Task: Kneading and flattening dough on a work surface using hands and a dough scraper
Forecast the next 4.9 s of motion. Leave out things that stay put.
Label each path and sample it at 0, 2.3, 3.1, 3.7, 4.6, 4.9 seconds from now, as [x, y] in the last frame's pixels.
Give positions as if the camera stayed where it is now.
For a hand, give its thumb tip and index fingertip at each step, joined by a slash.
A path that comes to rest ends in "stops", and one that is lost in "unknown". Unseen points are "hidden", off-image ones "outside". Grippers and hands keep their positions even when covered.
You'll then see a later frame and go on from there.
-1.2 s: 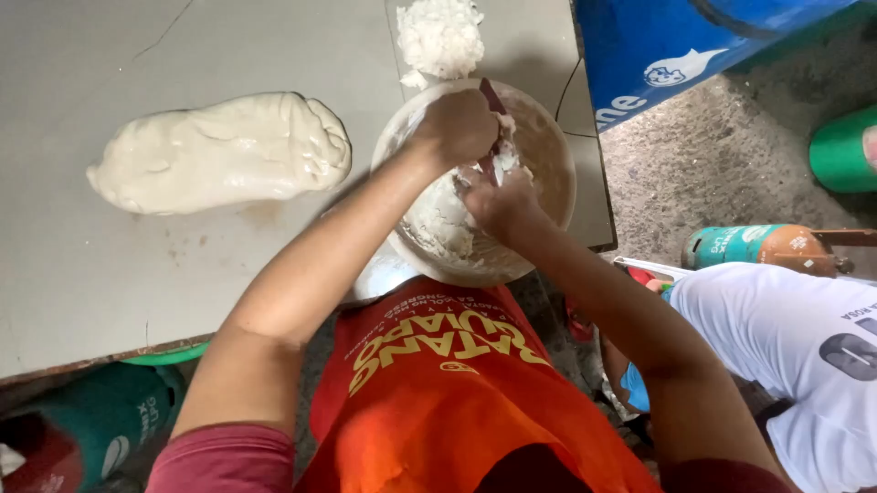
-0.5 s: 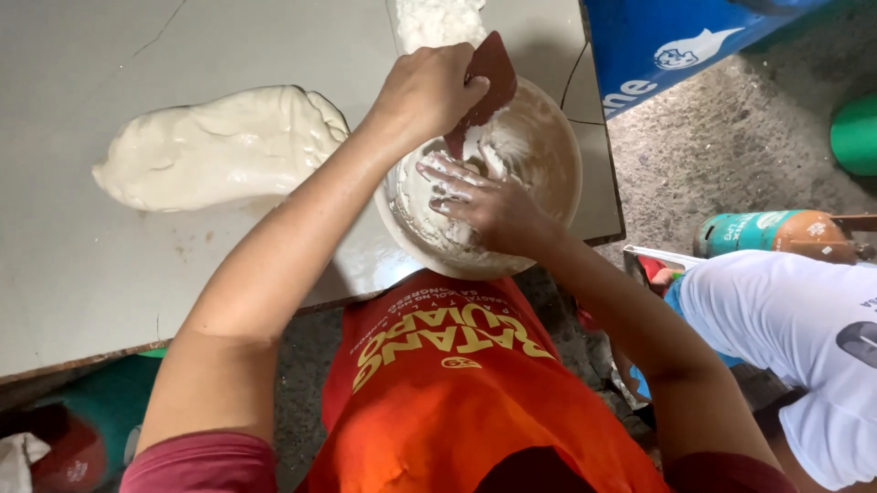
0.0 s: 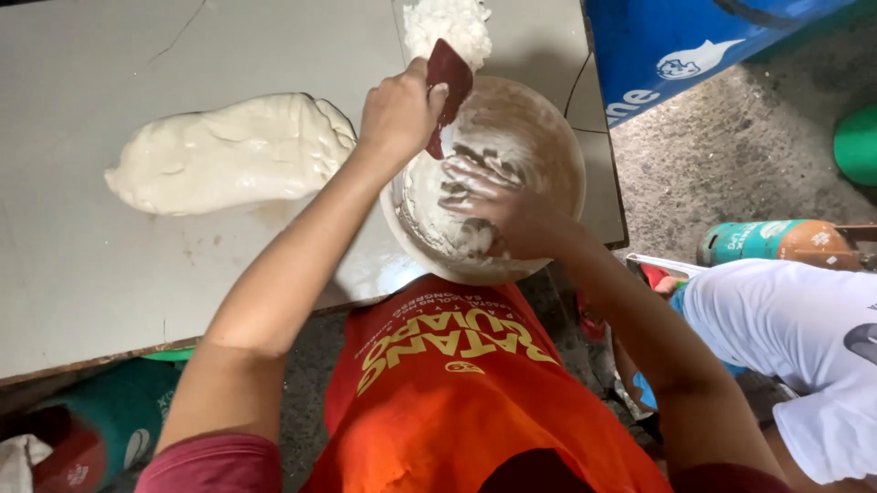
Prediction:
dark red plastic dough scraper: [447, 88] [496, 176] [456, 171] [473, 170] [460, 137] [484, 124]
left hand: [440, 89]/[430, 83] [478, 161]/[474, 146] [444, 154]/[451, 162] [458, 147]/[460, 146] [464, 141]/[445, 116] [483, 126]/[471, 110]
right hand: [485, 236]/[442, 200] [519, 167]/[570, 131] [493, 198]/[558, 145] [494, 179]/[577, 127] [490, 166]/[604, 101] [515, 156]/[607, 97]

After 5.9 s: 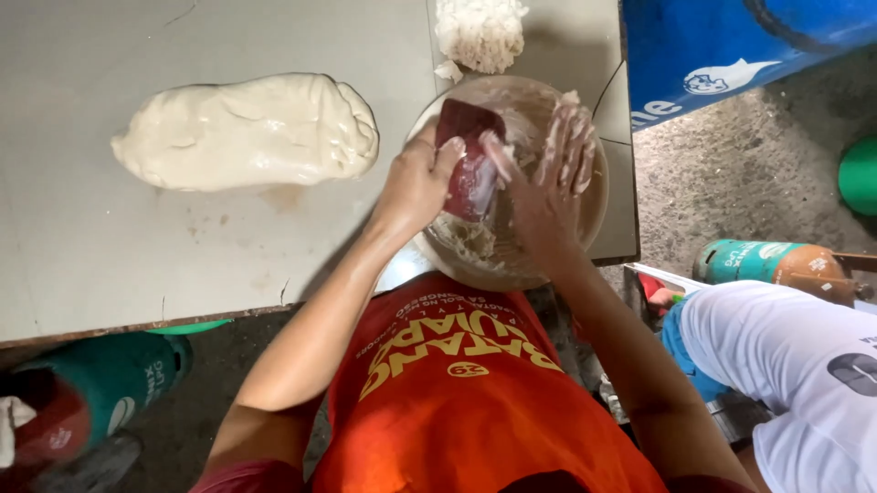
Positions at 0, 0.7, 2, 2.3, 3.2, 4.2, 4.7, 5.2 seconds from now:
dark red plastic dough scraper: [469, 155] [457, 135] [504, 119] [510, 117] [472, 99] [518, 129] [388, 85] [443, 175]
left hand: [464, 144]/[464, 131] [453, 117]/[458, 108] [493, 101]/[492, 111] [501, 104]/[491, 102] [465, 98]/[456, 90] [518, 111]/[511, 87] [371, 65]/[375, 76] [424, 149]/[436, 158]
right hand: [535, 183]/[490, 134] [514, 234]/[484, 183] [552, 198]/[477, 162] [511, 240]/[478, 206] [526, 226]/[489, 195] [559, 205]/[582, 163] [445, 210]/[460, 187] [664, 164]/[584, 127]

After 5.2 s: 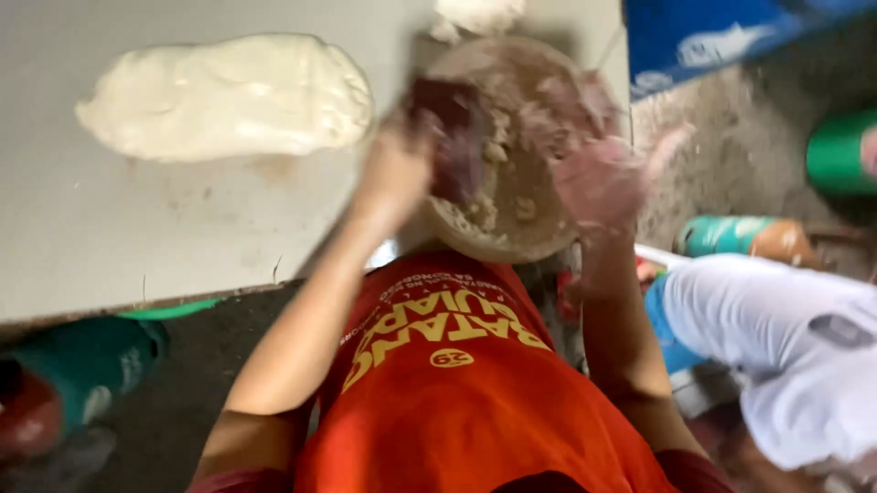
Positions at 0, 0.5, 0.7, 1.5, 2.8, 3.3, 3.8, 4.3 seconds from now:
dark red plastic dough scraper: [447, 137] [509, 67] [459, 73] [456, 54] [490, 73] [435, 21] [467, 94] [470, 56]
left hand: [428, 108]/[438, 120] [466, 50]/[492, 76] [438, 47]/[439, 71] [443, 29]/[449, 30] [475, 67]/[464, 46] [420, 23]/[422, 27] [452, 69]/[447, 73] [465, 92]/[450, 109]
right hand: [670, 126]/[591, 87] [680, 153]/[634, 42] [707, 138]/[627, 53] [690, 131]/[607, 56] [570, 115]/[562, 64] [525, 158]/[522, 139] [515, 163]/[495, 131] [522, 164]/[507, 139]

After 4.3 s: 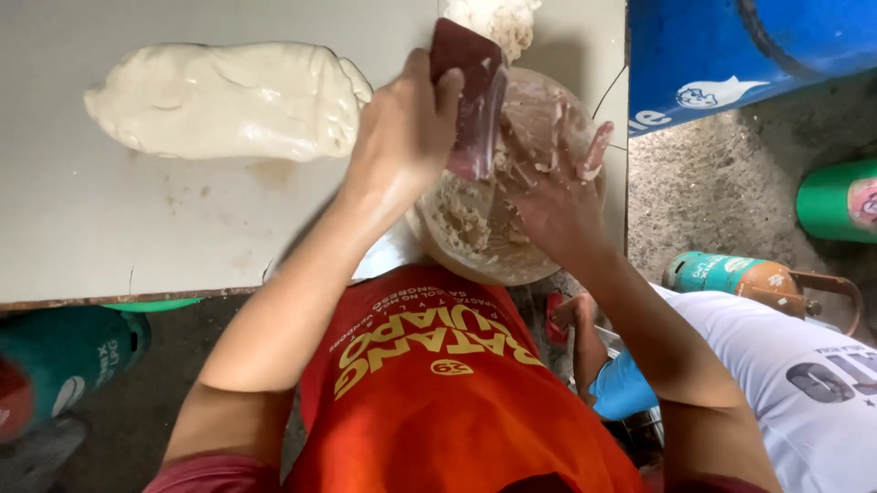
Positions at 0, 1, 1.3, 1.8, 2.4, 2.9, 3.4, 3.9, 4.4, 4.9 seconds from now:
dark red plastic dough scraper: [469, 96] [489, 109] [497, 119] [507, 100] [462, 61] [527, 10] [562, 89] [538, 70] [535, 114] [543, 136]
left hand: [460, 129]/[446, 142] [481, 96]/[476, 87] [487, 101]/[481, 106] [488, 78]/[479, 81] [460, 47]/[465, 62] outside/[525, 5] [531, 69]/[547, 86] [503, 52]/[515, 77] [518, 101]/[510, 93] [537, 121]/[518, 108]
right hand: [513, 198]/[500, 174] [479, 252]/[459, 228] [486, 251]/[463, 228] [489, 192]/[471, 198] [438, 254]/[421, 222] [739, 161]/[675, 61] [798, 178]/[767, 18] [670, 196]/[683, 52] [666, 150]/[574, 63] [646, 142]/[536, 90]

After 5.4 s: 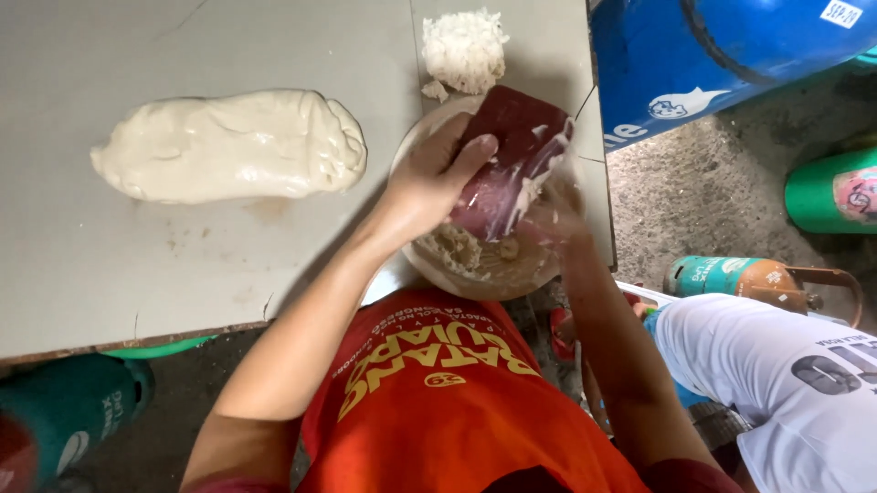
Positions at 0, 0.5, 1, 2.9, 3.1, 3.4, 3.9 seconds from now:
dark red plastic dough scraper: [507, 159] [488, 142] [375, 131] [497, 163] [468, 143] [416, 84] [467, 128]
left hand: [496, 137]/[498, 137] [484, 132]/[478, 135] [353, 135]/[339, 109] [465, 141]/[470, 130] [445, 131]/[458, 128] [388, 82]/[401, 79] [448, 105]/[449, 123]
right hand: [553, 141]/[521, 119] [527, 183]/[506, 149] [432, 231]/[431, 206] [592, 136]/[614, 91] [533, 160]/[538, 86] [464, 193]/[484, 132] [516, 155]/[496, 90]

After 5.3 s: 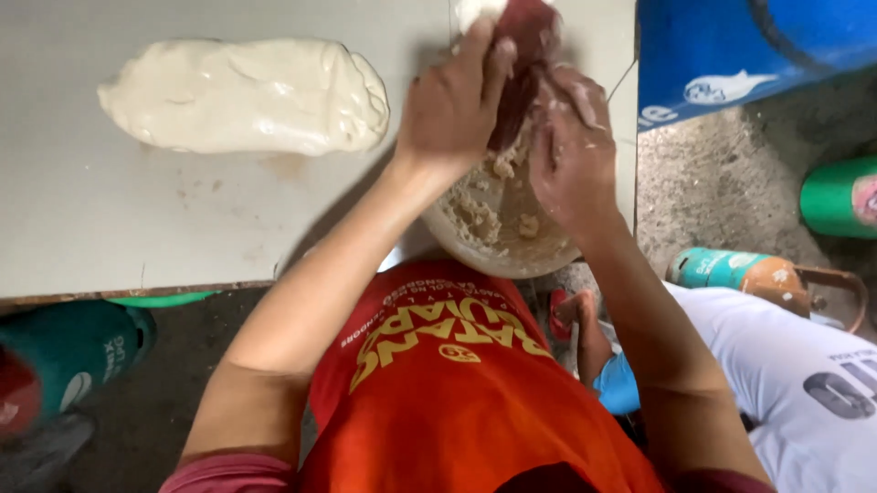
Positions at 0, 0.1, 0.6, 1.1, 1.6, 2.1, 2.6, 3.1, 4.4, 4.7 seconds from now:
dark red plastic dough scraper: [521, 66] [511, 81] [568, 139] [462, 154] [587, 110] [502, 236] [478, 216] [544, 291] [535, 202] [491, 207]
round beige plastic mixing bowl: [513, 173] [513, 173] [514, 160] [513, 162] [545, 146] [559, 153] [515, 178] [532, 215] [517, 204] [516, 194]
left hand: [499, 48]/[488, 18] [500, 52]/[479, 21] [469, 115]/[459, 93] [430, 127]/[434, 109] [474, 136]/[498, 74] [501, 145]/[506, 101] [423, 211]/[428, 216] [511, 139]/[533, 122] [426, 205]/[419, 161] [436, 191]/[422, 152]
right hand: [542, 107]/[536, 73] [531, 126]/[520, 100] [576, 151]/[595, 122] [487, 160]/[477, 143] [605, 131]/[604, 132] [483, 205]/[486, 211] [436, 177]/[455, 179] [520, 263]/[534, 268] [543, 173]/[557, 167] [485, 166]/[491, 157]

